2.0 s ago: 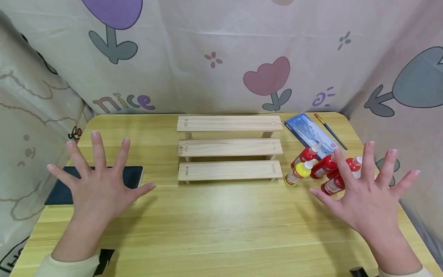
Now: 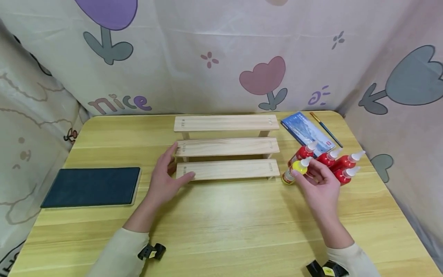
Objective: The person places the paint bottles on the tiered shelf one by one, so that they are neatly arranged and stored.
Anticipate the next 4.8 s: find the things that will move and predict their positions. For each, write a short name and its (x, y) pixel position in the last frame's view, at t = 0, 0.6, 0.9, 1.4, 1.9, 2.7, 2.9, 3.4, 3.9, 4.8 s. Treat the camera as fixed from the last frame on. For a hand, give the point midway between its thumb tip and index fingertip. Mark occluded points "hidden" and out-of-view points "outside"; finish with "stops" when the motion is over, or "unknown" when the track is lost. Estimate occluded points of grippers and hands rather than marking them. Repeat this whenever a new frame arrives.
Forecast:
yellow paint bottle: (295, 171) (296, 171) (296, 171) (298, 162) (287, 141) (235, 110) (222, 107) (202, 108) (196, 108) (193, 109)
right hand: (299, 166) (298, 167) (300, 167) (302, 157) (291, 132) (232, 100) (219, 98) (196, 96) (188, 97) (185, 98)

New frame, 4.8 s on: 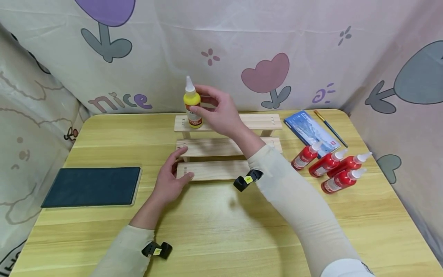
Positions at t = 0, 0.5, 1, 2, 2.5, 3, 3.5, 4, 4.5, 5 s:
right hand: (185, 97) (205, 106) (238, 139) (329, 188) (375, 187) (354, 174) stops

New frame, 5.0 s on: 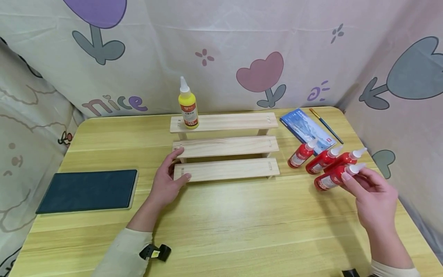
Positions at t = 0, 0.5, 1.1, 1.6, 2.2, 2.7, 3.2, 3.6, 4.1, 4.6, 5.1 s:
red paint bottle: (334, 178) (326, 160) (290, 119) (267, 106) (263, 105) stops
right hand: (347, 171) (340, 152) (298, 104) (268, 90) (262, 88) (263, 89) (288, 94) (313, 111) (323, 133) (315, 146) (308, 148)

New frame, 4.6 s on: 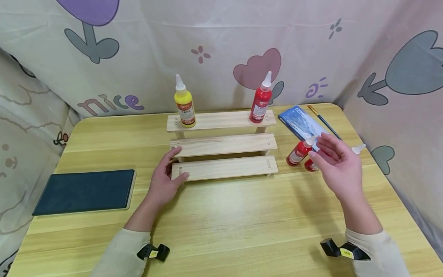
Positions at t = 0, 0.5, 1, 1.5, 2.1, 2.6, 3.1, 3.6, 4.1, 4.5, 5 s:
red paint bottle: (299, 152) (299, 152) (299, 153) (296, 154) (294, 155) (297, 150) (287, 139) (254, 130) (216, 128) (197, 132) (189, 136)
right hand: (313, 143) (307, 146) (300, 149) (295, 148) (298, 145) (304, 139) (296, 125) (260, 113) (213, 112) (188, 119) (177, 125)

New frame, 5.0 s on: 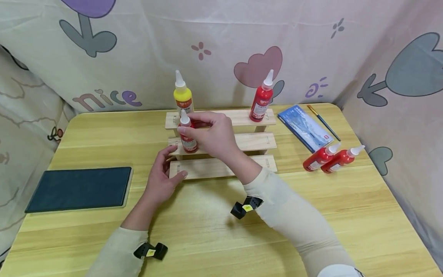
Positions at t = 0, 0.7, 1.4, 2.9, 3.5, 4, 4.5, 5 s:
right hand: (177, 123) (175, 125) (185, 127) (319, 157) (332, 149) (328, 151) (325, 155) (324, 152)

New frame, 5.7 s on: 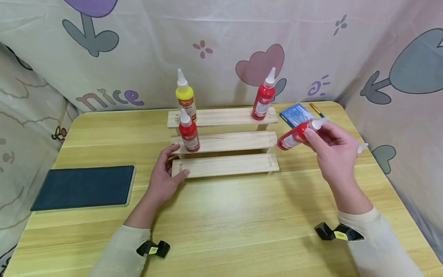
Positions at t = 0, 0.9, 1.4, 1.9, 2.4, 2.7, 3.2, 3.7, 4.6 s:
red paint bottle: (297, 135) (263, 128) stops
red paint bottle: (347, 155) (347, 155) (347, 155) (347, 155) (347, 155) (347, 155) (347, 155) (342, 158) (332, 160)
right hand: (309, 125) (264, 116) (266, 117) (267, 113) (290, 126) (329, 139) (375, 144) (354, 148) (341, 152)

